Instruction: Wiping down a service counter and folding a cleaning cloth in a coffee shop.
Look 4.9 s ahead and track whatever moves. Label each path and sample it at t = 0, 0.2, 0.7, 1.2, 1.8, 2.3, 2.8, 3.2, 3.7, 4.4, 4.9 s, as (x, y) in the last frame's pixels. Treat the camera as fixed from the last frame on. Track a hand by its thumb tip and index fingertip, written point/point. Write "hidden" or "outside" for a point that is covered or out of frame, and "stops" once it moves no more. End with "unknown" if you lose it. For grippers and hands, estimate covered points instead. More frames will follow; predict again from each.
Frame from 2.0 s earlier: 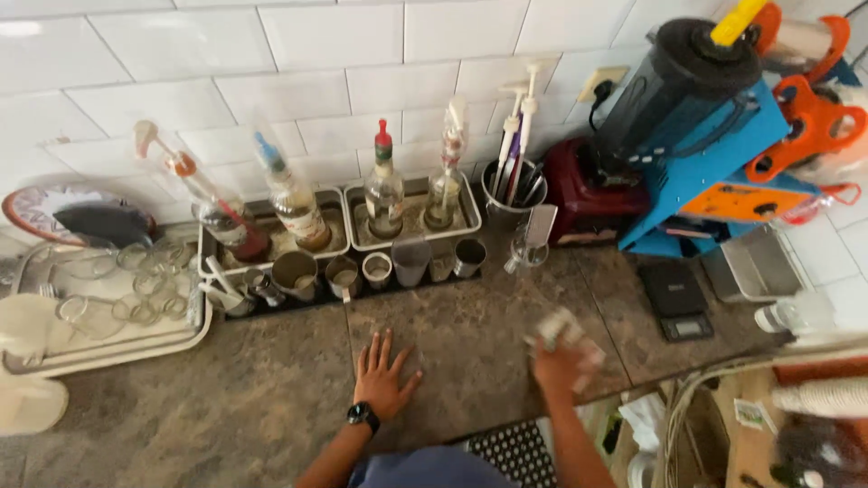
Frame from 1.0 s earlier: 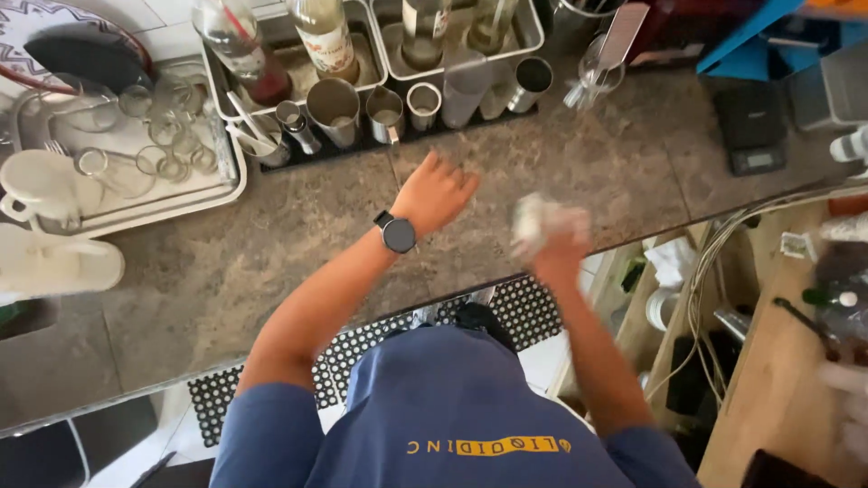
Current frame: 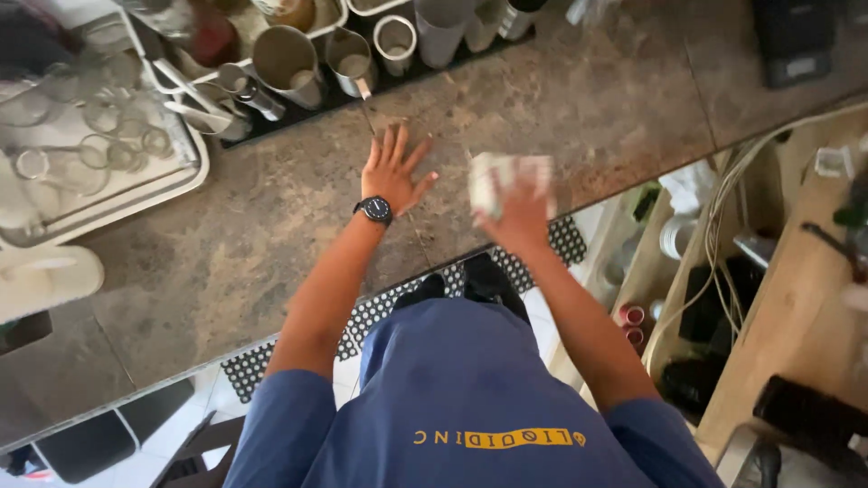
white and green checked cloth: (510, 186) (530, 199) (543, 165) (682, 125) (715, 117) (623, 146) (642, 108) (740, 103) (644, 129) (630, 148) (544, 151)
left hand: (436, 175)/(427, 136) (436, 176)/(427, 137) (435, 181)/(427, 140) (439, 185)/(432, 145) (438, 182)/(428, 147) (451, 169)/(431, 134) (453, 169)/(438, 131) (455, 163)/(440, 125) (458, 163)/(438, 130) (458, 180)/(441, 148) (459, 179)/(442, 149)
right hand: (479, 213)/(496, 167) (504, 221)/(516, 181) (517, 187)/(543, 143) (641, 128)/(684, 111) (670, 131)/(697, 93) (600, 166)/(613, 122) (607, 122)/(629, 78) (691, 109)/(729, 74) (612, 155)/(628, 108) (606, 184)/(614, 140) (513, 177)/(531, 129)

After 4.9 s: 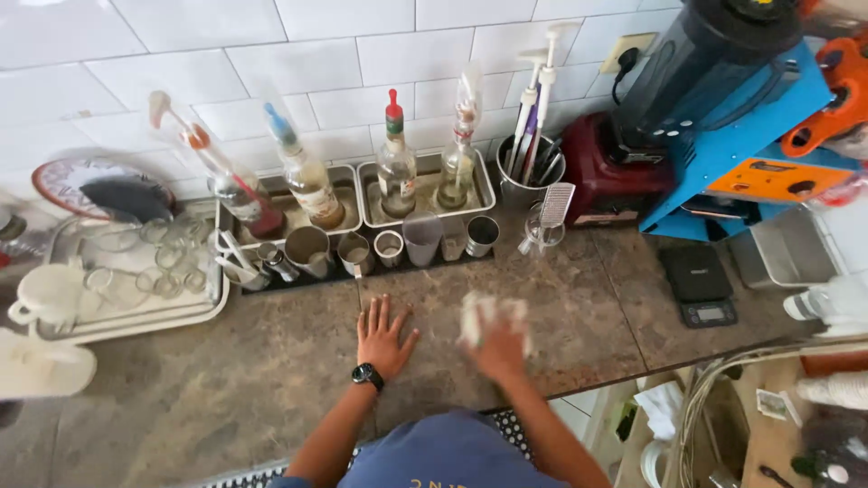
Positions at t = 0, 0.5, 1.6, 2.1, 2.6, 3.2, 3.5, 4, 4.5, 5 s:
white and green checked cloth: (492, 323) (578, 353) (433, 363) (405, 381) (453, 372) (436, 396) (443, 374) (472, 381) (487, 396) (495, 423)
small steel pitcher with handle: (355, 253) (355, 253) (355, 253) (355, 253) (341, 256) (337, 272) (356, 299) (356, 308) (372, 310) (372, 310)
left hand: (416, 334)/(407, 308) (413, 334)/(402, 306) (456, 406)/(458, 359) (360, 329)/(345, 303) (359, 276)/(347, 277) (340, 298)/(335, 304) (342, 326)/(342, 326) (344, 335)/(339, 328) (404, 390)/(398, 379) (492, 423)/(491, 406)
right hand: (465, 340)/(482, 303) (535, 346)/(569, 327) (511, 344)/(535, 326) (400, 404)/(397, 370) (440, 396)/(464, 357) (422, 431)/(445, 382) (441, 403)/(440, 380) (479, 384)/(477, 385) (504, 393)/(503, 387) (504, 431)/(511, 414)

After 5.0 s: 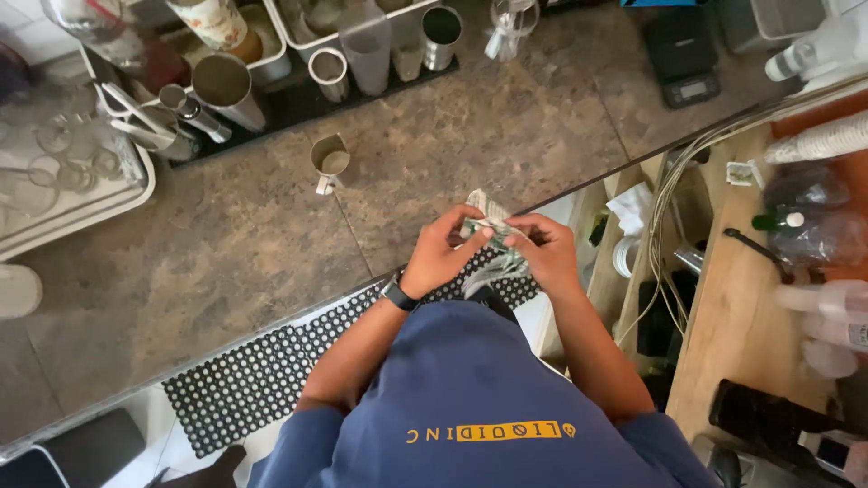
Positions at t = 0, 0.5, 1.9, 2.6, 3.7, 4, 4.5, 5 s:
white and green checked cloth: (490, 233) (574, 245) (610, 268) (595, 223) (606, 244) (598, 262) (571, 276) (677, 219)
left hand: (487, 231)/(484, 216) (584, 256)/(571, 235) (635, 235)/(654, 219) (542, 171)/(547, 158) (657, 198)/(678, 183) (595, 200)/(598, 187) (637, 223)/(591, 214) (468, 159)/(434, 156)
right hand: (499, 240)/(505, 224) (574, 271)/(584, 250) (603, 245)/(627, 219) (669, 237)/(666, 224) (633, 243)/(628, 221) (686, 244)/(716, 199) (598, 240)/(594, 238) outside

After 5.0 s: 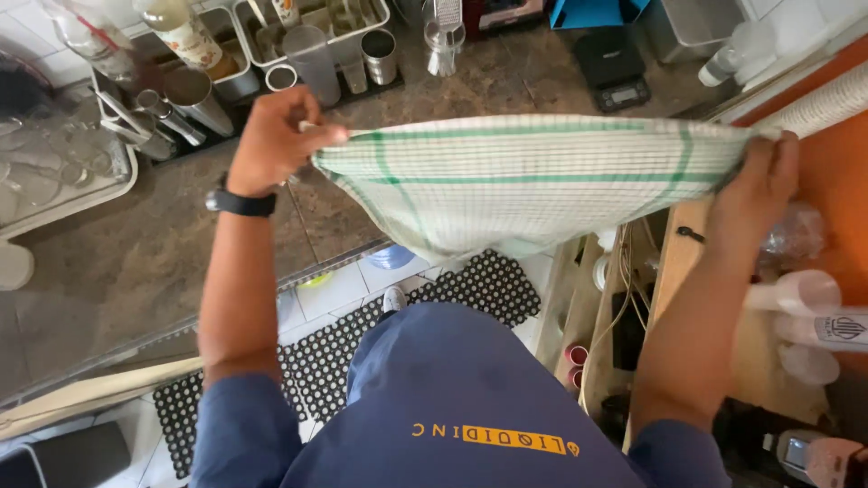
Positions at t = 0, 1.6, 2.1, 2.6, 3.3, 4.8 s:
white and green checked cloth: (522, 179) (490, 19) (477, 133) (457, 177) (444, 168) (531, 147)
right hand: (755, 145)/(743, 133) outside (682, 160)/(672, 155) (583, 159)/(583, 162) (521, 116)/(523, 104) (669, 132)/(687, 125)

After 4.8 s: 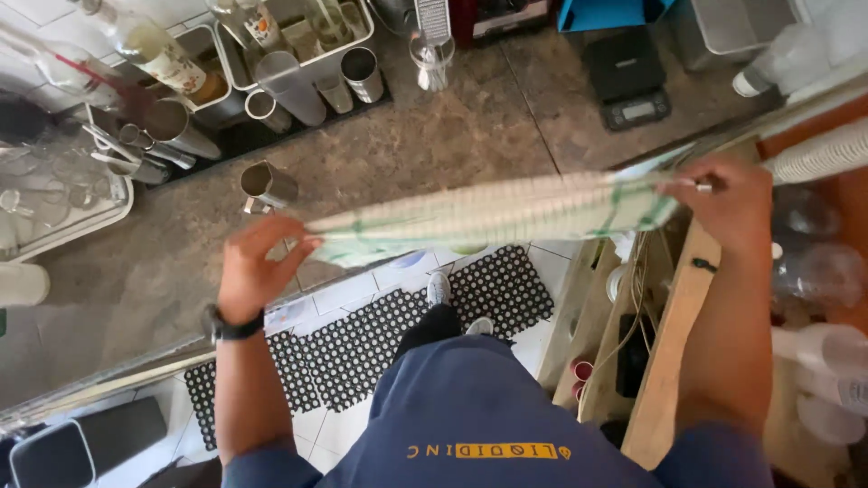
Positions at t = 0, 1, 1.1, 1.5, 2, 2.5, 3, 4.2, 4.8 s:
white and green checked cloth: (488, 217) (526, 266) (521, 292) (520, 380) (508, 215) (490, 257) (445, 148) (439, 193) (433, 189)
left hand: (318, 246)/(312, 238) (309, 257)/(303, 252) (297, 277)/(290, 275) (298, 320)/(326, 317) (423, 214)/(442, 210) (275, 226)/(274, 205) (272, 244)/(273, 225) (331, 217)/(331, 206) (385, 211)/(376, 183)
right hand: (662, 191)/(683, 186) (756, 244)/(759, 230) (765, 271)/(762, 258) (769, 259)/(755, 236) (617, 185)/(598, 175) (731, 169)/(732, 147) (649, 146)/(647, 123) (534, 139)/(535, 134) (489, 161)/(501, 133)

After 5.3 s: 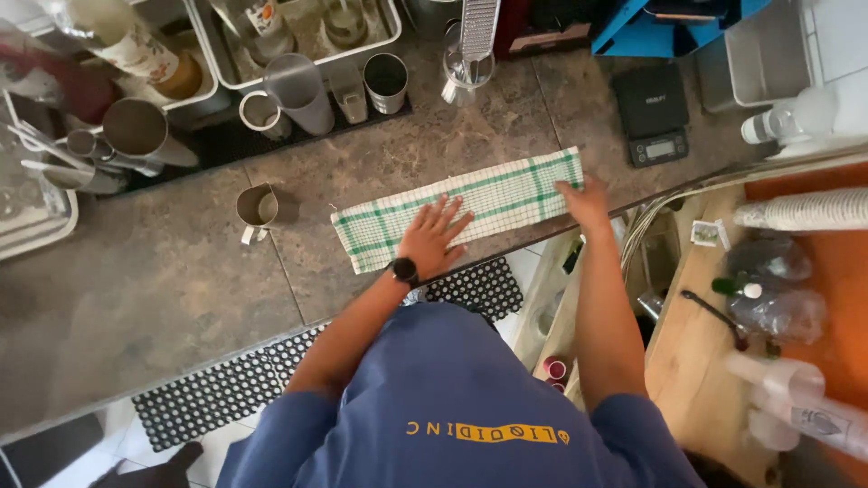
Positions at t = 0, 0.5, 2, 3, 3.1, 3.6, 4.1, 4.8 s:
white and green checked cloth: (458, 207) (426, 215) (392, 223) (373, 229) (372, 228) (374, 233) (403, 256) (451, 278)
left hand: (467, 247)/(472, 211) (442, 242)/(444, 208) (413, 245)/(402, 210) (353, 236)/(346, 217) (358, 233)/(351, 212) (362, 245)/(333, 218) (390, 263)/(379, 251) (425, 277)/(428, 266)
right hand: (552, 185)/(567, 183) (477, 189)/(499, 157) (428, 223)/(451, 211) (367, 258)/(367, 220) (368, 256)/(370, 218) (372, 226)/(382, 185) (413, 256)/(421, 215) (460, 280)/(466, 240)

